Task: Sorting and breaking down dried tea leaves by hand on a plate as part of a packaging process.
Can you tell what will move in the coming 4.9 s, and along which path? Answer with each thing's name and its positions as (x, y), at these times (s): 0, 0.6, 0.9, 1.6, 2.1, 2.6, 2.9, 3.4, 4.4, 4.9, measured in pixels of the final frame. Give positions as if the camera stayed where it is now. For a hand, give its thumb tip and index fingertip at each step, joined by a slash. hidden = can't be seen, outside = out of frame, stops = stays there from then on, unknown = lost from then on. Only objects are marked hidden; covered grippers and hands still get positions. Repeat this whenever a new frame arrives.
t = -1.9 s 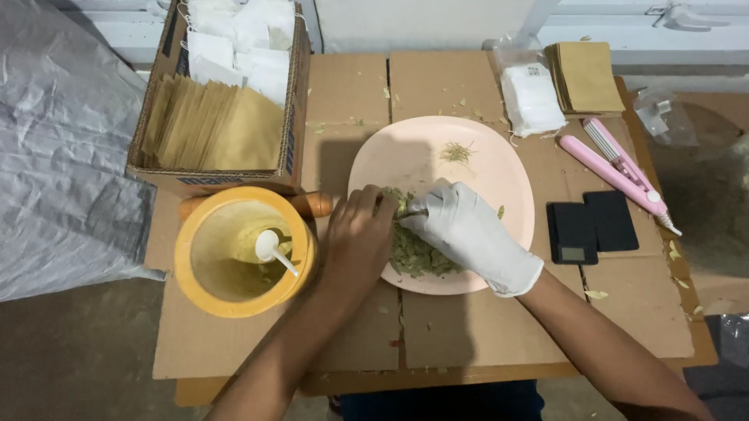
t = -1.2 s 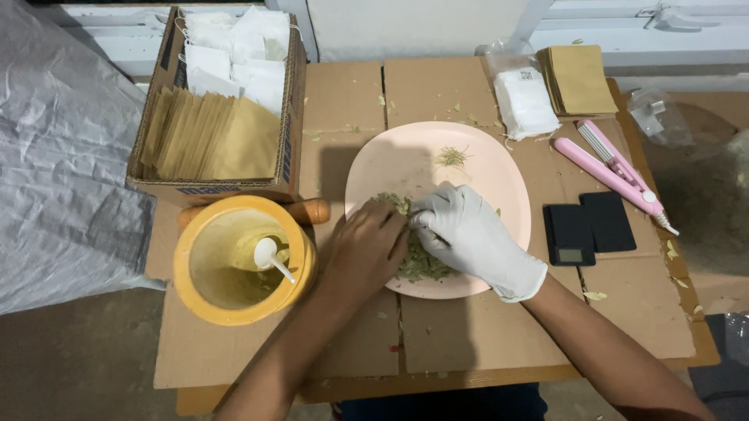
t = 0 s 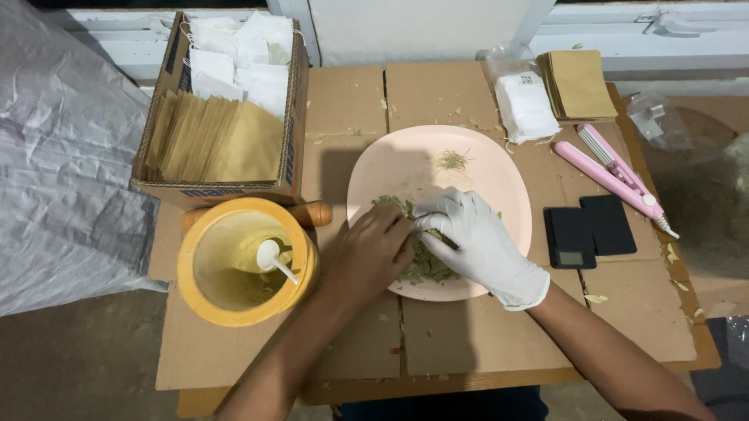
dried green tea leaves: (421, 253) (426, 252) (426, 252) (426, 252) (401, 253) (404, 249) (409, 249) (419, 251) (408, 234) (426, 251)
left hand: (411, 236)/(409, 236) (403, 226)/(401, 219) (403, 227)/(399, 220) (375, 214)/(386, 196) (369, 212)/(371, 168) (381, 218)/(389, 188) (399, 234)/(396, 223) (403, 232)/(403, 230) (456, 287)/(439, 282) (416, 230)/(413, 225)
right hand: (420, 235)/(426, 228) (449, 183)/(454, 183) (462, 162)/(469, 158) (420, 220)/(419, 219) (397, 243)/(402, 236) (397, 243)/(405, 237) (406, 243)/(415, 235) (416, 230)/(420, 226) (420, 224)/(413, 216) (425, 222)/(425, 212)

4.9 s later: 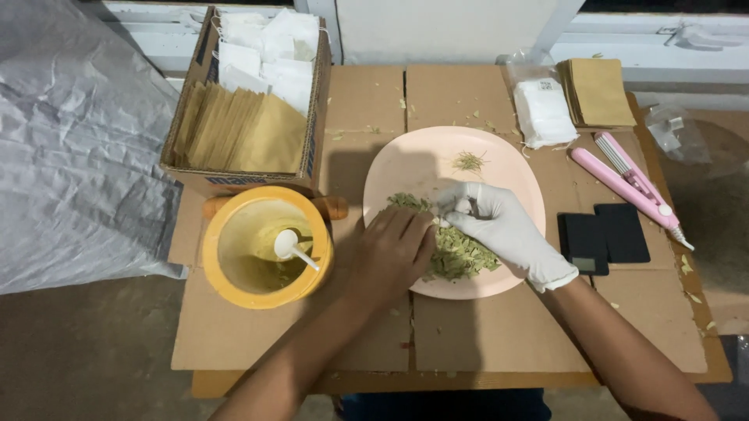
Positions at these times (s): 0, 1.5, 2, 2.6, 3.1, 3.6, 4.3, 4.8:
left hand: (434, 227)/(432, 222) (442, 231)/(438, 231) (438, 229)/(435, 231) (441, 225)/(436, 223) (437, 221)/(436, 218) (437, 219)/(435, 224) (436, 216)/(433, 226) (432, 210)/(431, 228)
right hand: (442, 220)/(443, 210) (435, 237)/(423, 204) (439, 233)/(425, 205) (439, 228)/(433, 202) (447, 228)/(438, 207) (428, 238)/(447, 189) (436, 223)/(448, 224) (437, 221)/(439, 213)

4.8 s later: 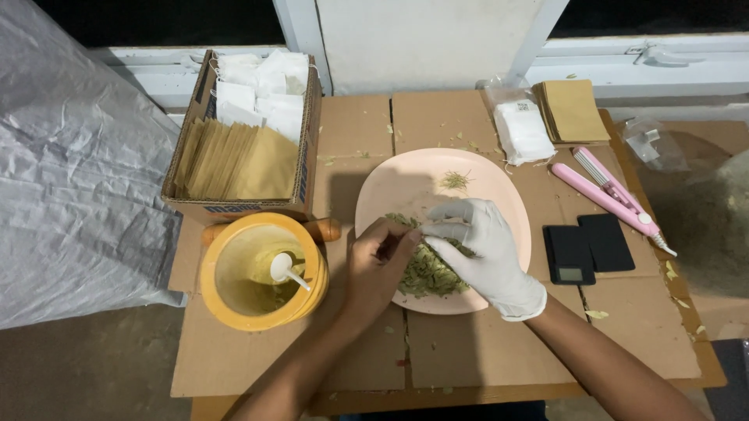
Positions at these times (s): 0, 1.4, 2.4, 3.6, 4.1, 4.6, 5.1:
left hand: (416, 228)/(417, 245) (384, 233)/(382, 229) (402, 262)/(405, 250) (416, 244)/(417, 242) (408, 242)/(410, 240) (408, 243)/(407, 247) (405, 239)/(403, 240)
right hand: (423, 238)/(425, 231) (419, 253)/(417, 248) (420, 252)/(424, 247) (421, 241)/(422, 237) (421, 240)/(425, 237) (421, 242)/(421, 236) (425, 240)/(427, 228)

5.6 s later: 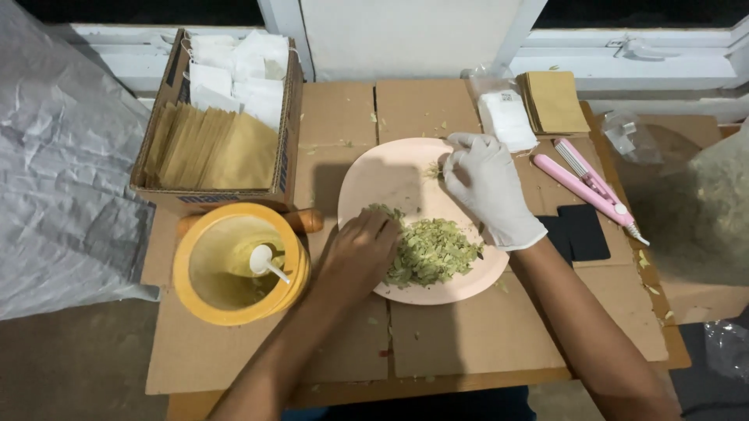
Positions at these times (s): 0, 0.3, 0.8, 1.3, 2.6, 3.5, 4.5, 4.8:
dried green tea leaves: (429, 250) (429, 250) (429, 250) (396, 263) (408, 260) (404, 259) (422, 258) (427, 257)
left hand: (396, 238)/(393, 229) (389, 234)/(387, 231) (364, 229)/(369, 237) (360, 228)/(367, 230) (388, 231)/(391, 226) (385, 226)/(386, 226) (398, 235)/(397, 237) (401, 253)/(398, 248)
right hand: (448, 173)/(453, 170) (449, 177)/(453, 172) (428, 204)/(426, 207) (380, 233)/(393, 241) (397, 232)/(396, 224) (400, 237)/(398, 225) (416, 232)/(415, 224) (450, 192)/(446, 181)

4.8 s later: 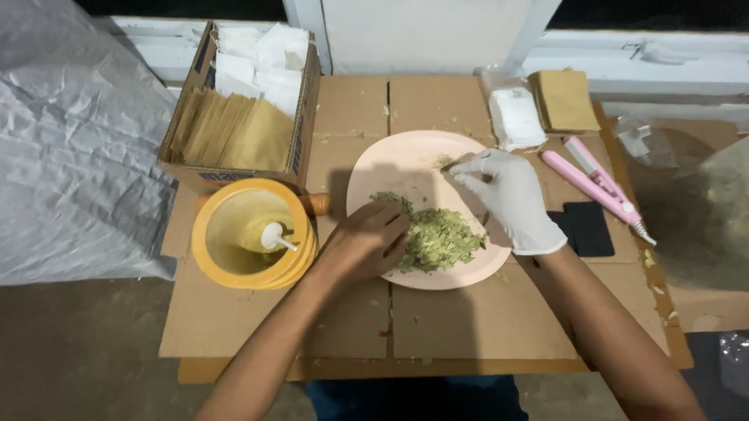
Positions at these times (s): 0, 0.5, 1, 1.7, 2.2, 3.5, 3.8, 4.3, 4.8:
dried green tea leaves: (438, 239) (438, 239) (438, 239) (438, 239) (416, 241) (430, 235) (432, 238) (429, 235) (428, 233)
left hand: (405, 237)/(403, 232) (410, 230)/(404, 226) (409, 228)/(402, 226) (387, 227)/(387, 214) (388, 239)/(393, 224) (398, 222)/(411, 215) (406, 226)/(412, 221) (409, 226)/(417, 219) (412, 223)/(415, 216)
right hand: (455, 181)/(452, 170) (455, 160)/(454, 153) (452, 158)/(454, 152) (421, 209)/(416, 204) (432, 208)/(425, 202) (455, 203)/(462, 198) (449, 226)/(456, 214) (440, 234)/(441, 225) (444, 228)/(460, 225)

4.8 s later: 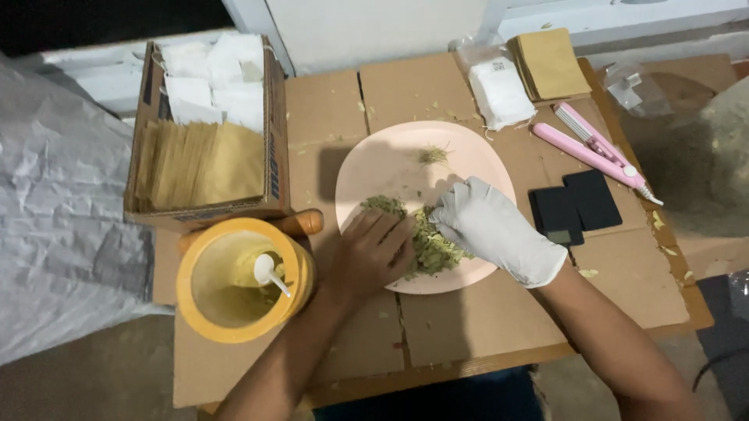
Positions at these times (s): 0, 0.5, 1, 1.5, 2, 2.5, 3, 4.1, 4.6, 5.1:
left hand: (410, 233)/(412, 226) (415, 239)/(416, 229) (423, 242)/(423, 230) (417, 237)/(417, 229) (420, 237)/(417, 231) (430, 248)/(427, 236) (428, 251)/(428, 242) (425, 250)/(423, 234) (416, 247)/(416, 230) (410, 236)/(406, 231)
right hand: (444, 225)/(459, 220) (440, 221)/(459, 220) (427, 229)/(446, 220) (428, 230)/(431, 221) (429, 234)/(430, 222) (441, 237)/(437, 227) (438, 239)/(433, 231) (432, 222)/(433, 223) (445, 152)/(449, 147) (480, 206)/(480, 200)

